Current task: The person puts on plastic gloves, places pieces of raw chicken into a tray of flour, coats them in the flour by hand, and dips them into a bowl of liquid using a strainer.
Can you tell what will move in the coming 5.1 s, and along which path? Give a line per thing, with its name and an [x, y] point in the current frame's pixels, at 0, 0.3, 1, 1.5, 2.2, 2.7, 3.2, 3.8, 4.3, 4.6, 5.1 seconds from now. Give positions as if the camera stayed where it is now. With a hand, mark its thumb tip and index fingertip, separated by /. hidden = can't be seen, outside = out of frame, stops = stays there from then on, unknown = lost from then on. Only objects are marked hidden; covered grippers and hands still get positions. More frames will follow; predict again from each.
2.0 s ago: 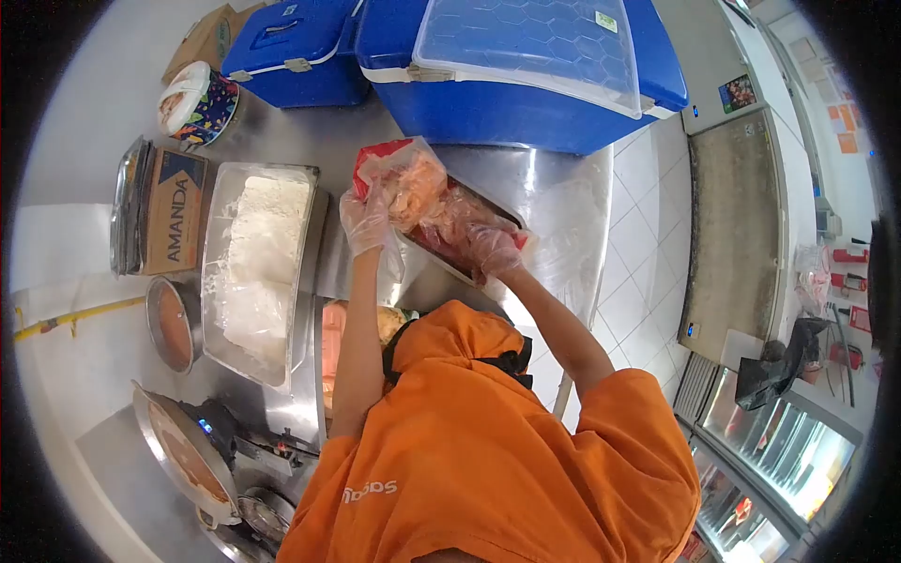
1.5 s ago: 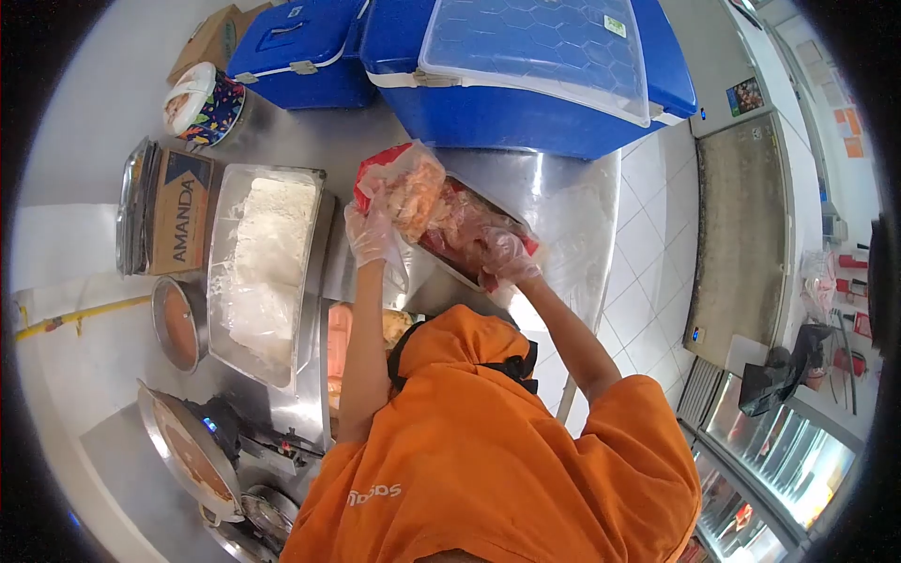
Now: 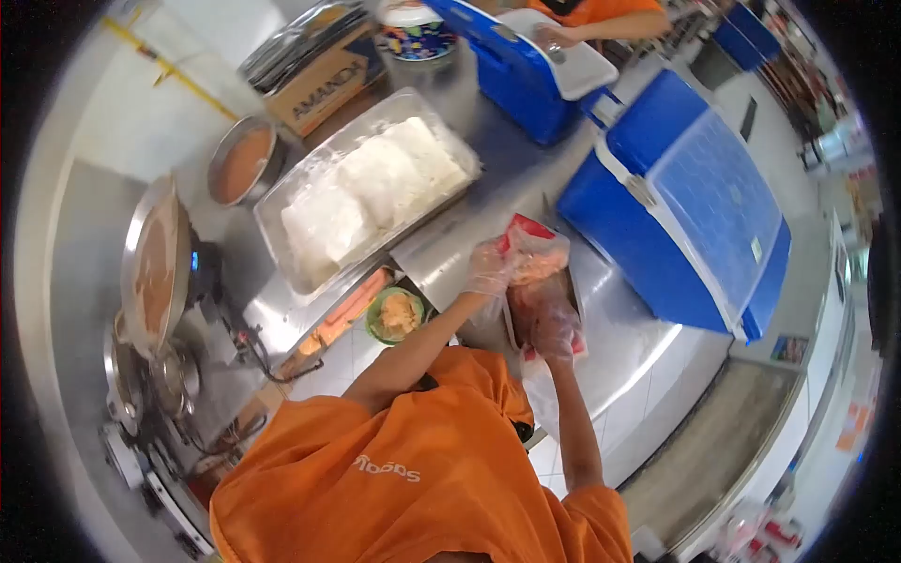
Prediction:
red and clear plastic bag of chicken: [534, 251] [530, 250] [537, 251] [537, 252] [562, 270] [555, 280] [556, 280] [564, 285] [562, 327] [565, 375] [575, 354]
pink raw chicken piece: hidden hidden hidden [581, 334] [386, 165] stops
left hand: [521, 246]/[508, 253] [520, 250]/[509, 256] [520, 251]/[511, 249] [524, 252]/[512, 252] [534, 282]/[533, 268] [548, 279]/[546, 271] [552, 280]/[549, 275] [553, 309]/[543, 296] [548, 341]/[540, 305] [520, 373]/[526, 352] [517, 359]/[536, 343]
right hand: [536, 318]/[540, 305] [542, 325]/[543, 315] [536, 320]/[542, 319] [578, 325]/[584, 306] [441, 150]/[446, 137] [576, 298]/[598, 285] [555, 282]/[561, 280] [551, 279]/[581, 260] [580, 323]/[582, 308] [579, 415]/[569, 404] [607, 409]/[606, 391]

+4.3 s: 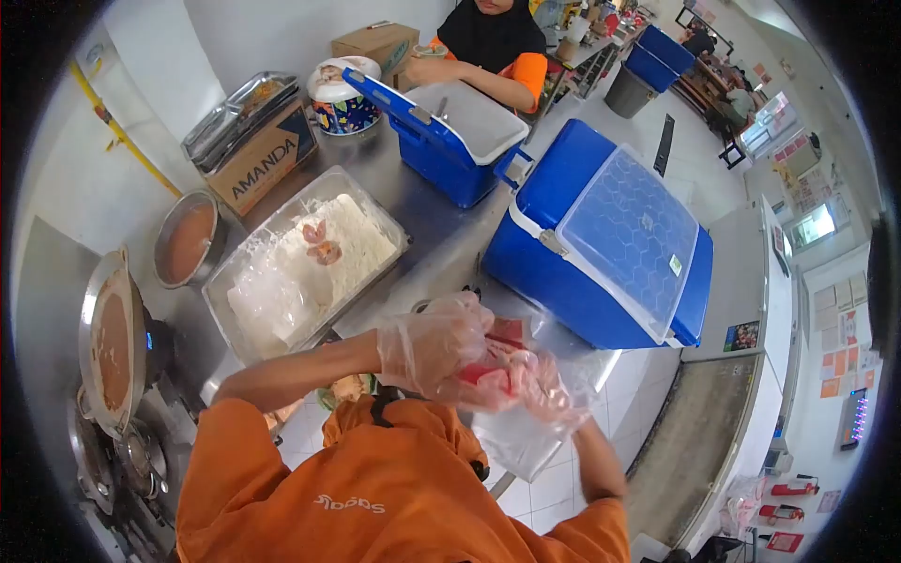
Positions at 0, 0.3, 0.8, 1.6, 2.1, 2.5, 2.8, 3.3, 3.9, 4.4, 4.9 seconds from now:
red and clear plastic bag of chicken: [493, 377] [501, 416] [506, 398] [494, 377] [472, 339] [460, 356] [467, 353] [457, 346] [461, 343] [471, 351] [471, 341]
small rectangular metal tray: [463, 352] [463, 352] [463, 352] [463, 352] [463, 352] [463, 352] [463, 352] [453, 329] [456, 340] stops
left hand: [480, 391]/[469, 363] [463, 422]/[465, 403] [456, 410]/[470, 394] [476, 388]/[487, 370] [491, 347]/[488, 342] [469, 393]/[480, 364] [421, 369]/[426, 332] [415, 349]/[428, 319] [414, 345]/[433, 317] [458, 361]/[474, 334] [461, 357]/[458, 326]
right hand: [510, 371]/[510, 357] [520, 447]/[509, 440] [547, 438]/[542, 423] [517, 387]/[508, 390] [464, 319]/[475, 322] [476, 358]/[487, 357] [469, 357]/[479, 345] [471, 351]/[470, 337] [472, 353]/[475, 335] [468, 357]/[473, 346] [489, 370]/[494, 355]

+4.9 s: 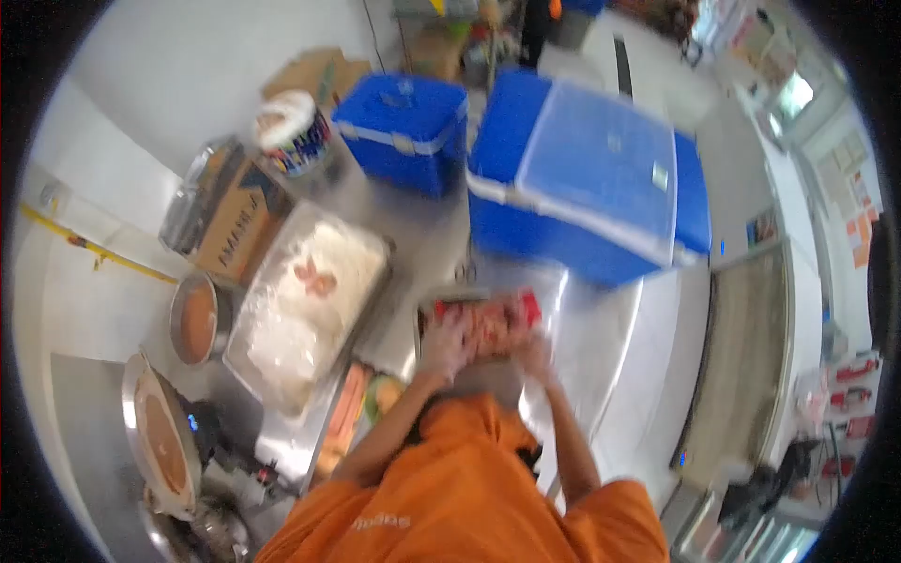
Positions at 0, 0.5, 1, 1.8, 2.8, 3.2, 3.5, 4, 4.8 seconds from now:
yellowish raw chicken piece: hidden hidden hidden [482, 313] [318, 289] stops
left hand: [477, 341]/[464, 312] [472, 345]/[475, 320] [466, 347]/[468, 323] [479, 330]/[479, 320] [354, 327]/[350, 337] stops
right hand: [511, 344]/[512, 328] [501, 324]/[501, 316] [489, 331]/[489, 321] [494, 332]/[491, 326] [485, 346]/[481, 329] [481, 346]/[491, 339] [476, 350]/[478, 343] [477, 351]/[484, 343] [488, 357]/[492, 340]

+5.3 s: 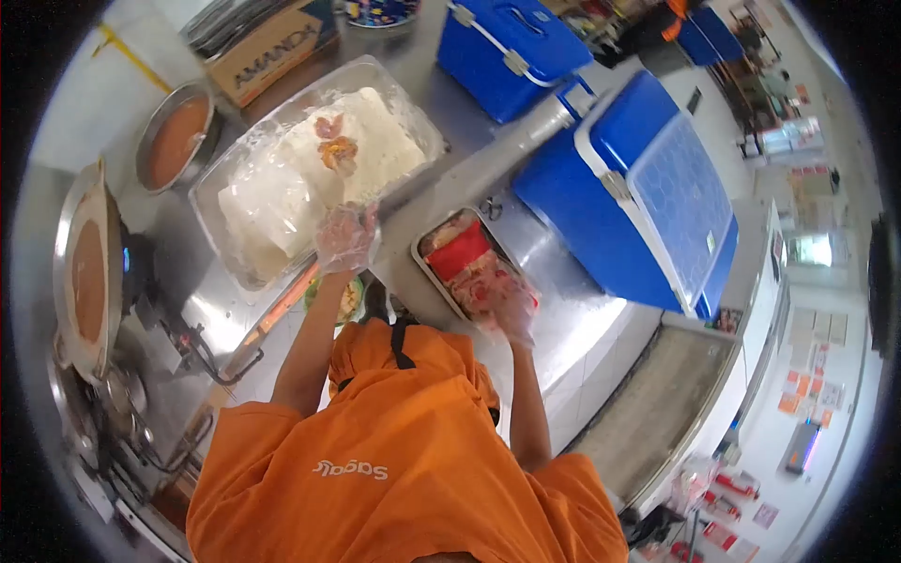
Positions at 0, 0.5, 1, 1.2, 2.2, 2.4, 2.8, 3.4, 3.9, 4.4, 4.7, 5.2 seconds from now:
red and clear plastic bag of chicken: [479, 273] [492, 288] [483, 275] [491, 276] [493, 271] stops
raw chicken strip: [501, 293] [368, 141] stops
left hand: [375, 207]/[355, 214] [370, 213]/[350, 215] [441, 241]/[433, 226] [479, 283]/[490, 266] [466, 267]/[479, 239] [473, 260]/[484, 239] [469, 266]/[476, 239] [465, 277]/[483, 242] [461, 283]/[482, 243] [483, 277]/[492, 252] [517, 273]/[520, 277] [496, 273]/[500, 267]
right hand: [494, 288]/[499, 285] [438, 177]/[444, 165] [507, 308]/[506, 300] [491, 286]/[491, 280] [480, 282]/[490, 273] [476, 280]/[485, 275] [480, 276]/[484, 275] [472, 282]/[482, 262] [467, 282]/[474, 264] [504, 299]/[512, 281] [501, 297]/[512, 276] [519, 286]/[522, 276]

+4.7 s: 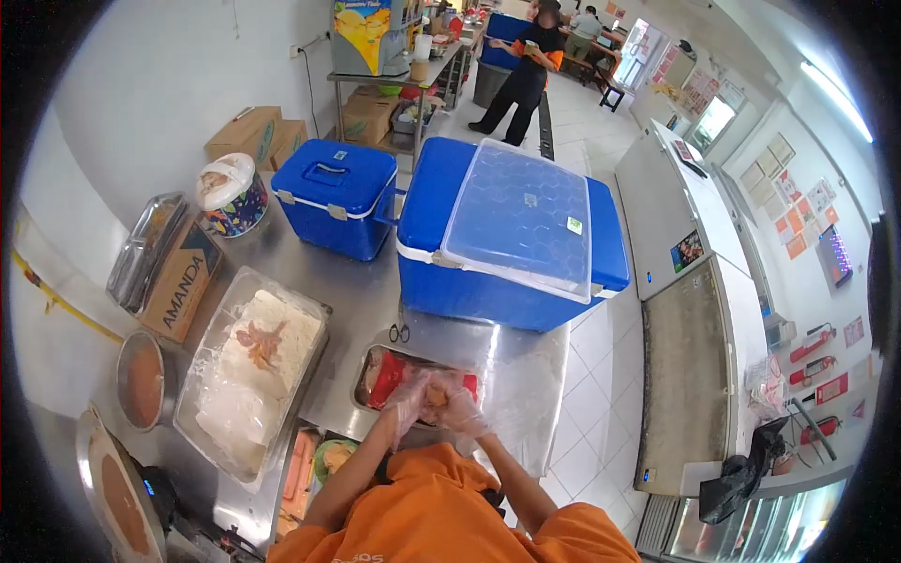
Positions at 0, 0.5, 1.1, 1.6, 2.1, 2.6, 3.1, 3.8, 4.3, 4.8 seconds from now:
raw chicken piece: [436, 396] [430, 396] [272, 346] stops
left hand: [428, 375]/[438, 375] [416, 384]/[420, 377] [290, 344]/[279, 341] [331, 372]/[331, 364] [399, 404]/[407, 371] [397, 403]/[402, 376] [400, 403]/[400, 381] [421, 404]/[420, 399] [408, 400]/[411, 391] [404, 396]/[406, 385]
right hand: [429, 400]/[427, 380] [438, 384]/[438, 374] [436, 403]/[432, 395] [419, 405]/[416, 386] [413, 406]/[414, 386] [416, 408]/[416, 389] [423, 408]/[424, 397] [437, 397]/[437, 385] stops

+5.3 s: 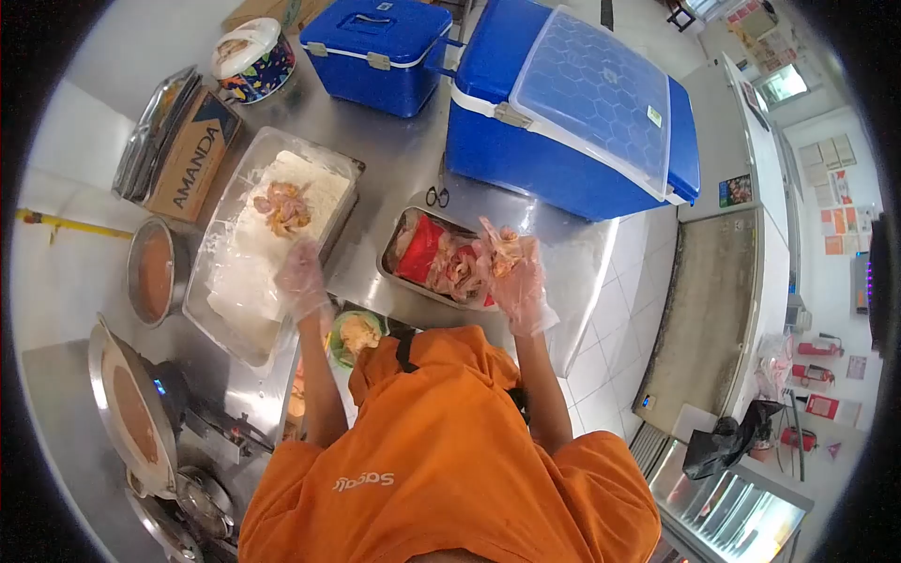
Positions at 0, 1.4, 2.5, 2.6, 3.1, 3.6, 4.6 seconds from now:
long raw chicken piece: [503, 249] [414, 255] [403, 231] [387, 225] [306, 163] stops
left hand: [309, 247]/[306, 243] [285, 261]/[292, 274] [282, 265]/[290, 276] [282, 266]/[291, 277] [290, 265]/[294, 275] [407, 252]/[406, 250] [403, 252]/[410, 258]
right hand: [531, 236]/[504, 232] [136, 331]/[169, 287] [288, 260]/[290, 250] [285, 253]/[281, 238] [462, 246]/[462, 241] [463, 265]/[470, 264] [470, 271]/[467, 257]

